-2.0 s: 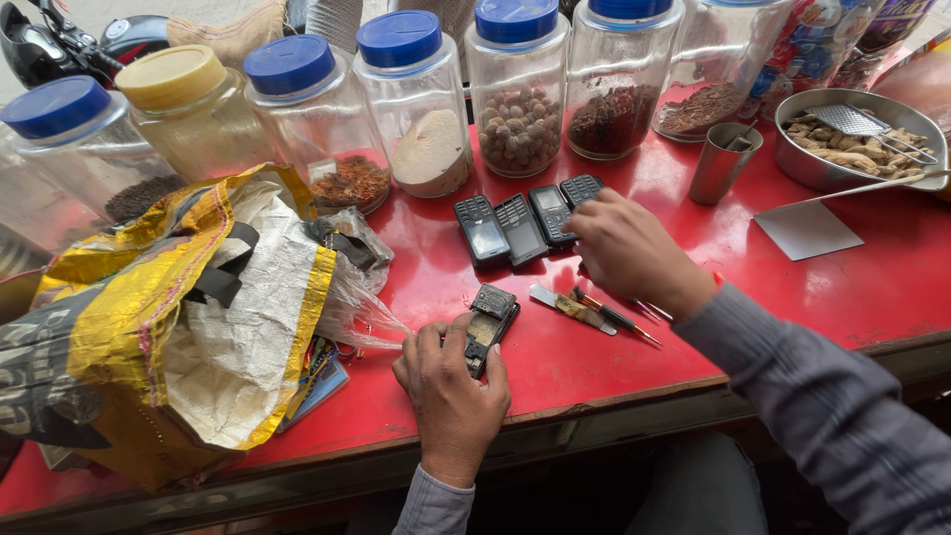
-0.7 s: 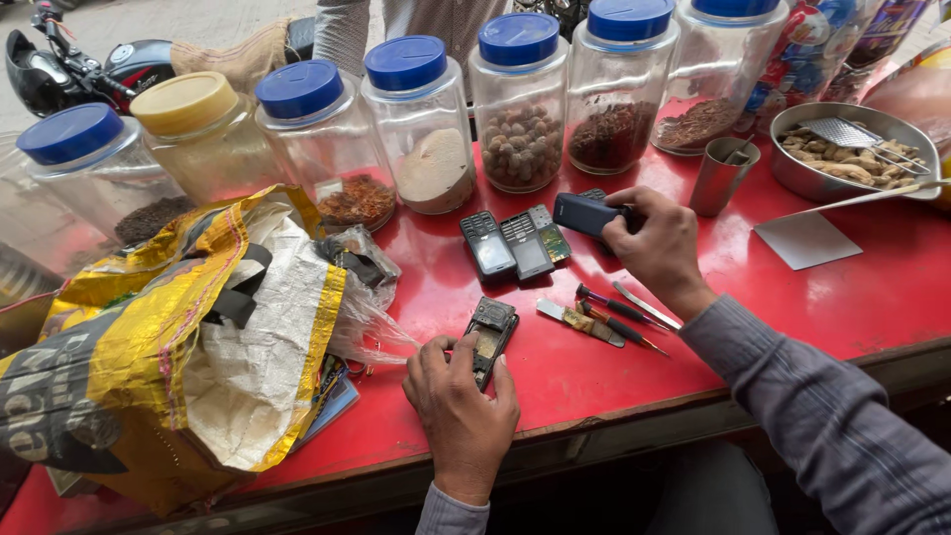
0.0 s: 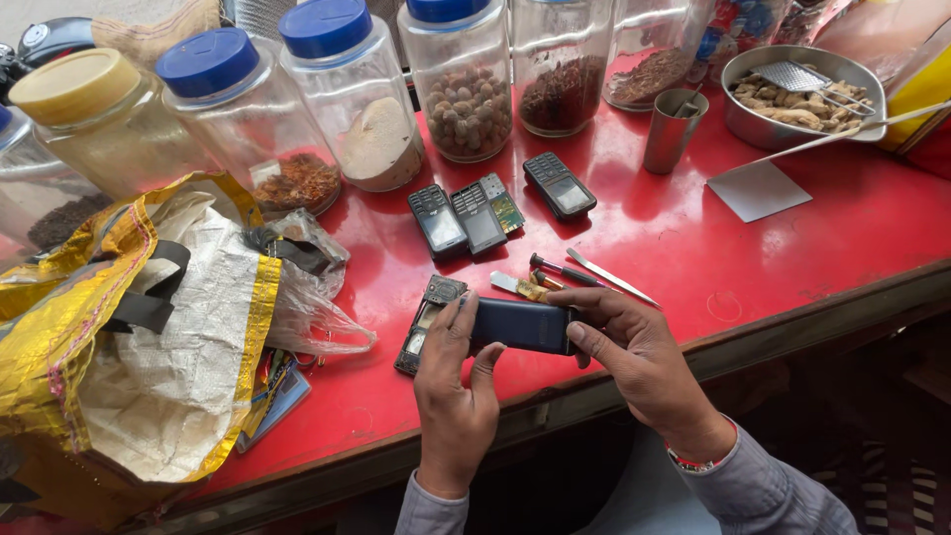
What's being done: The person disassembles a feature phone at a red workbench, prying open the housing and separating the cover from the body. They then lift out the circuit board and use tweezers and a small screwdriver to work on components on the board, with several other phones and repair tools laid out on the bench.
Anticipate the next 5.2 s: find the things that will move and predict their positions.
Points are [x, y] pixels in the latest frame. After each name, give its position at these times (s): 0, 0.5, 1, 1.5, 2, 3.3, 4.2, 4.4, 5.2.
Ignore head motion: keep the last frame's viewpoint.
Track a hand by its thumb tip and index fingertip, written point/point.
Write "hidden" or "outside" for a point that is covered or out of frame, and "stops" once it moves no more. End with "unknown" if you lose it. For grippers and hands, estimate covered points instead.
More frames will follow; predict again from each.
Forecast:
dark blue feature phone: [522, 325] [525, 329] [529, 341] [519, 341] [510, 340] [483, 334] [468, 334] [467, 340] [478, 345]
left hand: [499, 343]/[473, 288] [514, 354]/[488, 305] [524, 365]/[494, 321] [507, 359]/[486, 317] [493, 358]/[485, 332] [454, 340]/[463, 296] [449, 334]/[462, 290] [443, 333]/[461, 293] [482, 338]/[481, 290]
right hand: [570, 329]/[552, 299] [577, 318]/[559, 289] [573, 329]/[559, 301] [562, 336]/[550, 304] [543, 353]/[517, 290] [486, 381]/[508, 309] [483, 397]/[484, 326] [494, 409]/[476, 332] [503, 411]/[469, 302]

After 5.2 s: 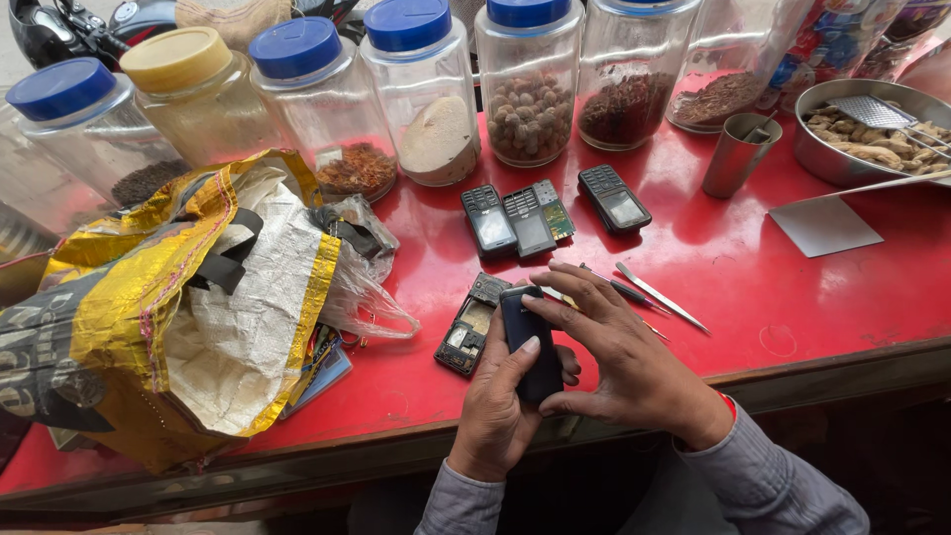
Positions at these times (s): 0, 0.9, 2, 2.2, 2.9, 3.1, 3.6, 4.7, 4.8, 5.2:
dark blue feature phone: [530, 343] [542, 343] [584, 229] stops
phone circuit board: [553, 213] [553, 213] [553, 213] [553, 215] [557, 195] [589, 190] [608, 289] [521, 340] stops
metal tweezers: [661, 296] [661, 296] [661, 296] [661, 296] [661, 296] [661, 296] [661, 296] [666, 289] [672, 292] [708, 283]
left hand: [530, 338]/[531, 291] [539, 336]/[548, 300] [491, 352]/[459, 312] [490, 353]/[458, 312] [491, 352]/[461, 315] [491, 351]/[460, 315] [510, 359]/[492, 321] [508, 334]/[523, 324] [503, 333]/[522, 323] [498, 331]/[519, 315]
right hand: [544, 412]/[525, 300] [547, 398]/[542, 282] [614, 249]/[607, 246] [567, 249]/[558, 222] [566, 198]/[574, 199] [629, 180]/[627, 183] [659, 249]/[640, 255] [682, 309]/[685, 296] [688, 311]/[691, 298] [705, 311]/[721, 292]

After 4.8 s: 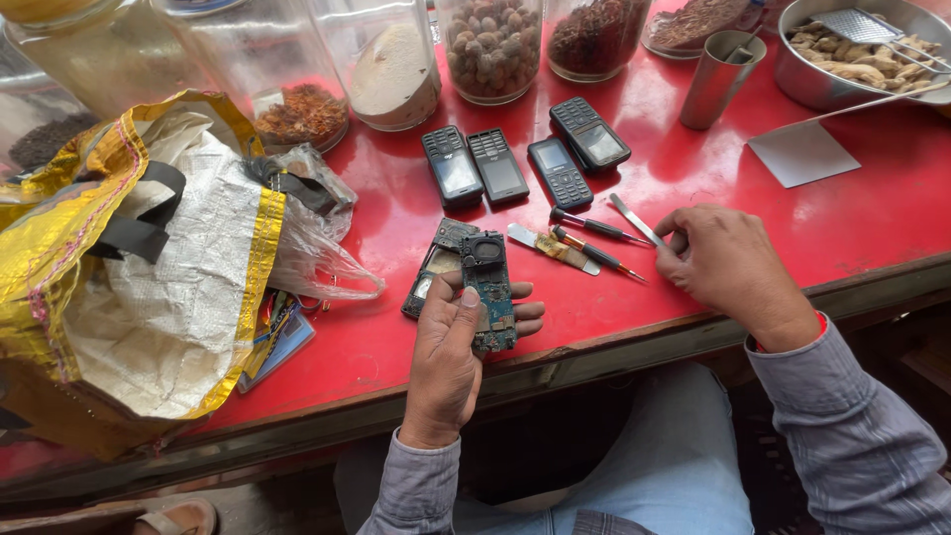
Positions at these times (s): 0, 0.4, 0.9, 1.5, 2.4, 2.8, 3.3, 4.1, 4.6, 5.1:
phone circuit board: [489, 291] [485, 289] [499, 290] [505, 287] [511, 287] stops
metal tweezers: [646, 230] [680, 219] [573, 278] [548, 291] [557, 286] stops
left hand: [471, 285]/[491, 273] [465, 283]/[487, 265] [503, 300]/[508, 264] [510, 305]/[516, 268] [511, 307]/[521, 271] [512, 308]/[520, 269] [513, 309]/[523, 274] stops
right hand: [662, 250]/[666, 236] [680, 248]/[696, 227] [553, 285]/[562, 268] [533, 299]/[541, 284] [536, 299]/[544, 284] [542, 299]/[550, 281] [540, 301]/[549, 283] stops

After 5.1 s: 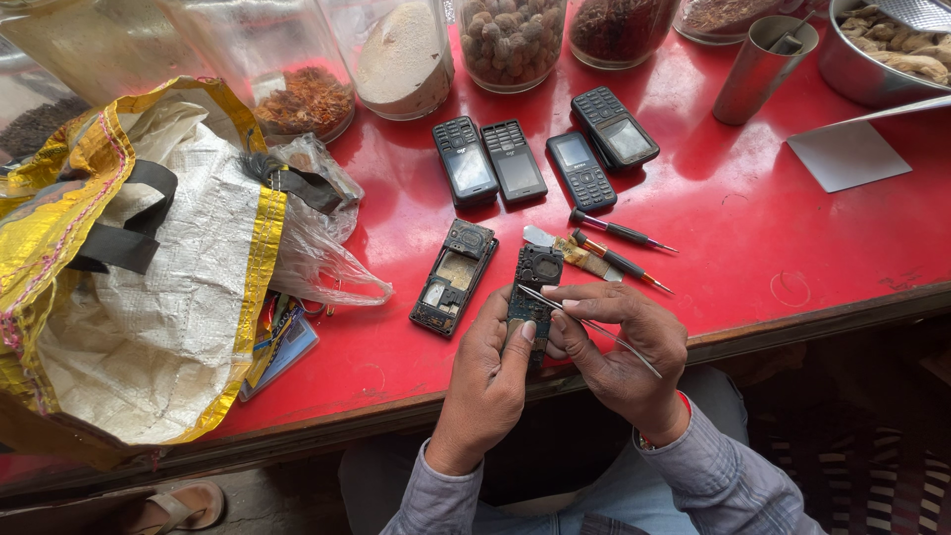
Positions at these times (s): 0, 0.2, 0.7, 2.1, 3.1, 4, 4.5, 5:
metal tweezers: [591, 325] [592, 326] [590, 327] [642, 311] [685, 319] [635, 320] [698, 270] [670, 276]
left hand: [530, 322]/[545, 286] [532, 325]/[546, 287] [532, 323]/[543, 288] [529, 317]/[547, 280] [529, 320]/[546, 283] [532, 322]/[549, 284] [537, 323]/[550, 277] [532, 320]/[531, 264]
right hand: [553, 321]/[570, 303] [555, 321]/[572, 305] [553, 323]/[569, 308] [611, 309]/[623, 290] [658, 322]/[665, 306] [584, 332]/[588, 318] [656, 273]/[667, 263] [645, 281]/[656, 265]

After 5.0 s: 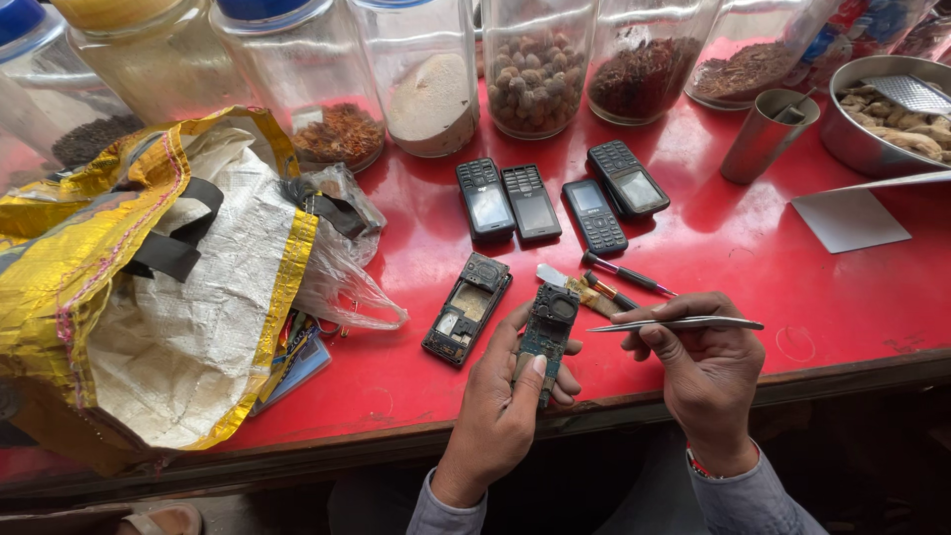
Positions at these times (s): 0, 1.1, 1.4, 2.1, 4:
metal tweezers: [678, 322] [656, 343] [646, 334] [642, 330] hidden
right hand: [652, 325]/[664, 311] [628, 344]/[629, 324] [626, 336]/[621, 311] [631, 331]/[621, 310] outside/[950, 400]

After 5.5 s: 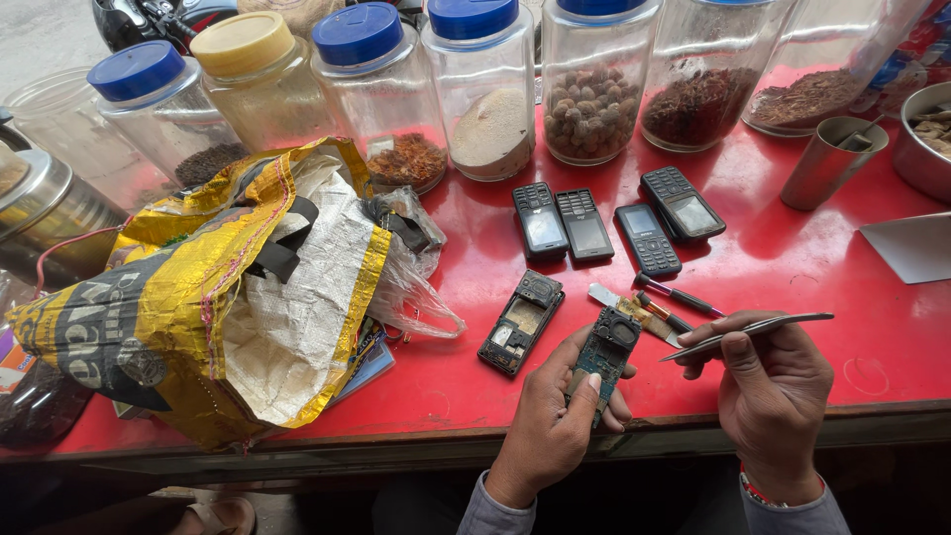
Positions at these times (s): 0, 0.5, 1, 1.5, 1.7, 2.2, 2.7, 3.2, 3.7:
metal tweezers: [747, 330] [730, 332] [719, 334] [719, 343] stops
right hand: [740, 335]/[724, 327] [704, 341]/[706, 322] [692, 342]/[697, 322] [690, 346]/[696, 326] [688, 351]/[692, 331] stops

